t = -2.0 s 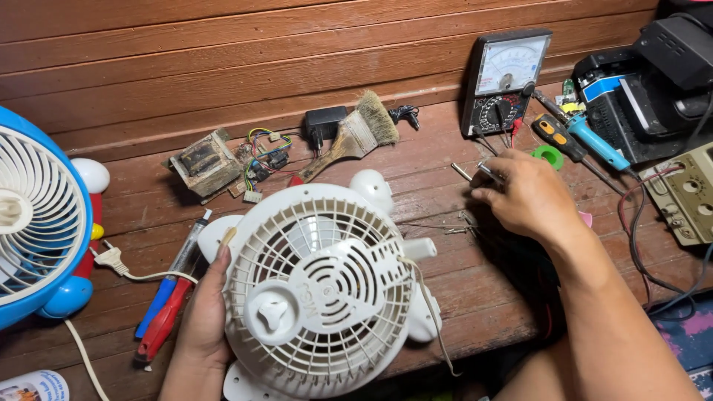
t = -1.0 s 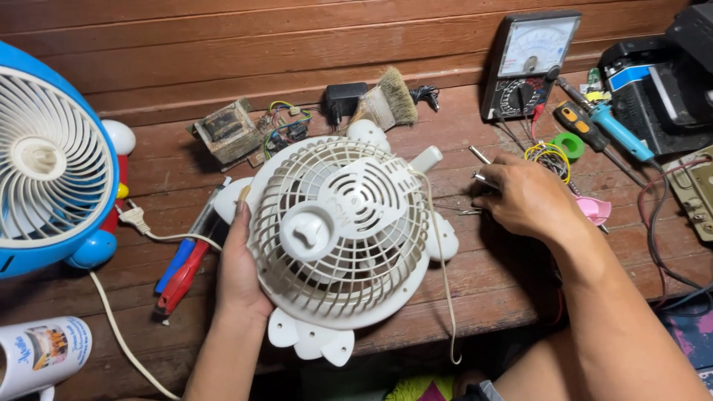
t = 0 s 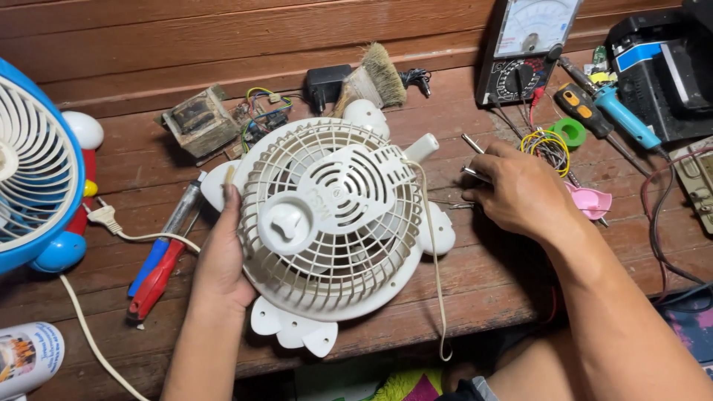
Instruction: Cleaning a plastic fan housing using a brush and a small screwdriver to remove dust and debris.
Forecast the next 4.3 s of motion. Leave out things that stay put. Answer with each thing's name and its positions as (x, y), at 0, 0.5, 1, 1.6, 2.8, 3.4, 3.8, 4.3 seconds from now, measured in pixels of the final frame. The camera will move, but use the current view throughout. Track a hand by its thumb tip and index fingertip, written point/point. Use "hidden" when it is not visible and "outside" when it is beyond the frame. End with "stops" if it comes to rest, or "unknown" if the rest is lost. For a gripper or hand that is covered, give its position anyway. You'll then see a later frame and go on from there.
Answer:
metal tweezers: (477, 175) (469, 180) (466, 181) (472, 181) (473, 180) (517, 175) (522, 200) (435, 243)
left hand: (232, 184)/(269, 177) (221, 200)/(264, 187) (219, 199)/(257, 189) (227, 200)/(260, 183) (228, 190)/(255, 184) (217, 208)/(257, 190) (212, 216)/(251, 194) (214, 214)/(236, 186)
right hand: (468, 194)/(481, 180) (464, 194)/(477, 183) (465, 195)/(477, 184) (469, 190)/(483, 183) (470, 194)/(475, 181) (491, 183)/(517, 179) (491, 222)/(493, 220) (425, 268)/(429, 247)

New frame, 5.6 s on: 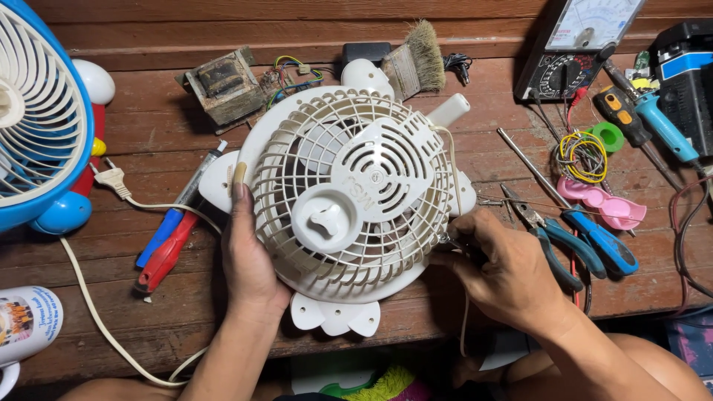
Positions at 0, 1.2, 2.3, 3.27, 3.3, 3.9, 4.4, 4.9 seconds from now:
metal tweezers: (451, 239) (528, 245) (469, 262) (463, 262) (463, 261) (456, 259) (448, 260) hidden
left hand: (238, 189)/(260, 162) (235, 185)/(272, 168) stops
right hand: (442, 258)/(457, 234) (533, 244)/(497, 242) (466, 274)/(467, 256) (449, 269)/(447, 252) (447, 269)/(447, 250) (453, 263)/(475, 255) (457, 263)/(473, 271) (463, 264)/(460, 265)

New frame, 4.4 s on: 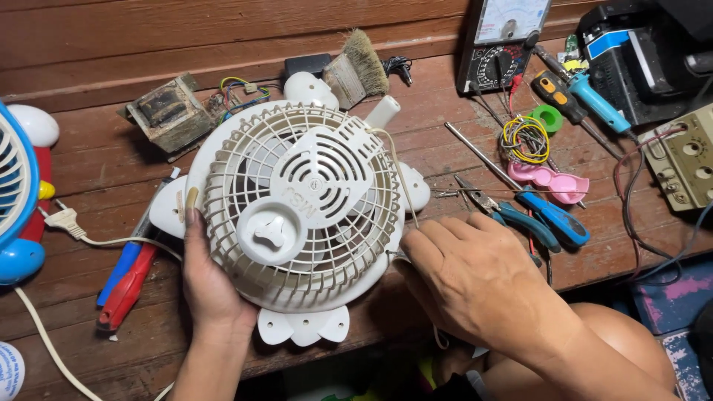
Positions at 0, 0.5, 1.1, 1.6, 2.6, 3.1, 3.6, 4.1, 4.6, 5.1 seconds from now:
metal tweezers: (401, 257) hidden hidden (393, 253) (387, 254) (385, 254) (387, 254) (389, 255) hidden hidden
left hand: (188, 212)/(223, 188) (185, 210)/(225, 188) (184, 210)/(224, 186) (185, 210)/(224, 187) (181, 209)/(208, 181) (184, 209)/(214, 184) (183, 212)/(211, 184) (182, 211)/(207, 181) (183, 216)/(217, 188) (182, 209)/(226, 188)
right hand: (409, 259)/(426, 265) (416, 259)/(414, 260) (410, 259)/(411, 263) (414, 264)/(419, 267) (418, 264)/(417, 266) (410, 255)/(414, 260) (412, 263)/(412, 267) (415, 263)/(414, 264) (420, 263)/(413, 269) (409, 266)/(409, 269)

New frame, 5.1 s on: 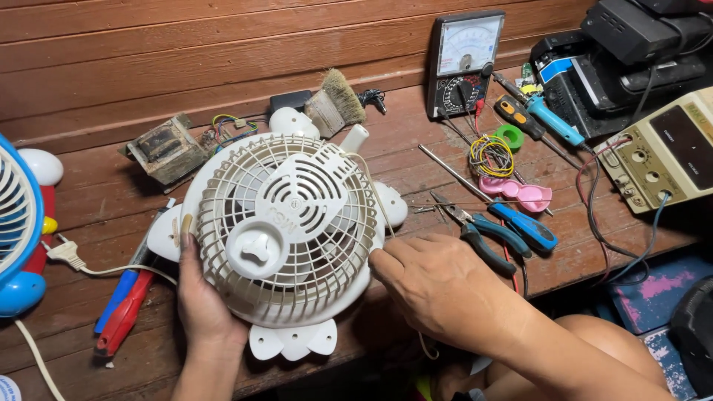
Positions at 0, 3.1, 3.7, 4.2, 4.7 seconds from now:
white plastic fan housing: (284, 229) (280, 237) (299, 245) (302, 254) (296, 249)
thin wooden stick: (494, 202) (494, 202) hidden hidden (589, 208)
left hand: (184, 235)/(223, 215) (171, 222)/(209, 219) (194, 214)/(215, 217) (182, 231)/(182, 222) (398, 300)/(360, 242)

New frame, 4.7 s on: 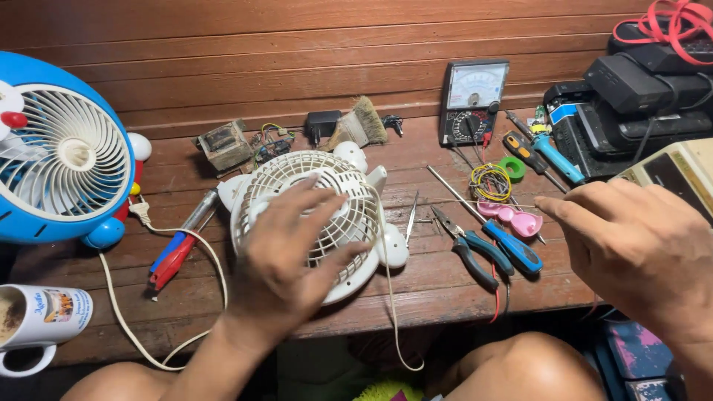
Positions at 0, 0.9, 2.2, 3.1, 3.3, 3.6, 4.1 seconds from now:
thin wooden stick: (535, 206) (566, 120) (373, 188) (309, 156) (442, 154) (531, 102) (412, 138)
left hand: (362, 243)/(340, 197) (452, 167)/(456, 165) (342, 163)/(348, 165) (322, 138)/(322, 141) (401, 142)/(410, 141) (421, 199)/(446, 128) (246, 184)/(216, 155)
right hand: (561, 205)/(540, 205) (473, 133)/(471, 143) (401, 196)/(397, 190) (465, 151)/(463, 149) (466, 151)/(462, 149) (491, 141)/(493, 127) (387, 197)/(416, 137)

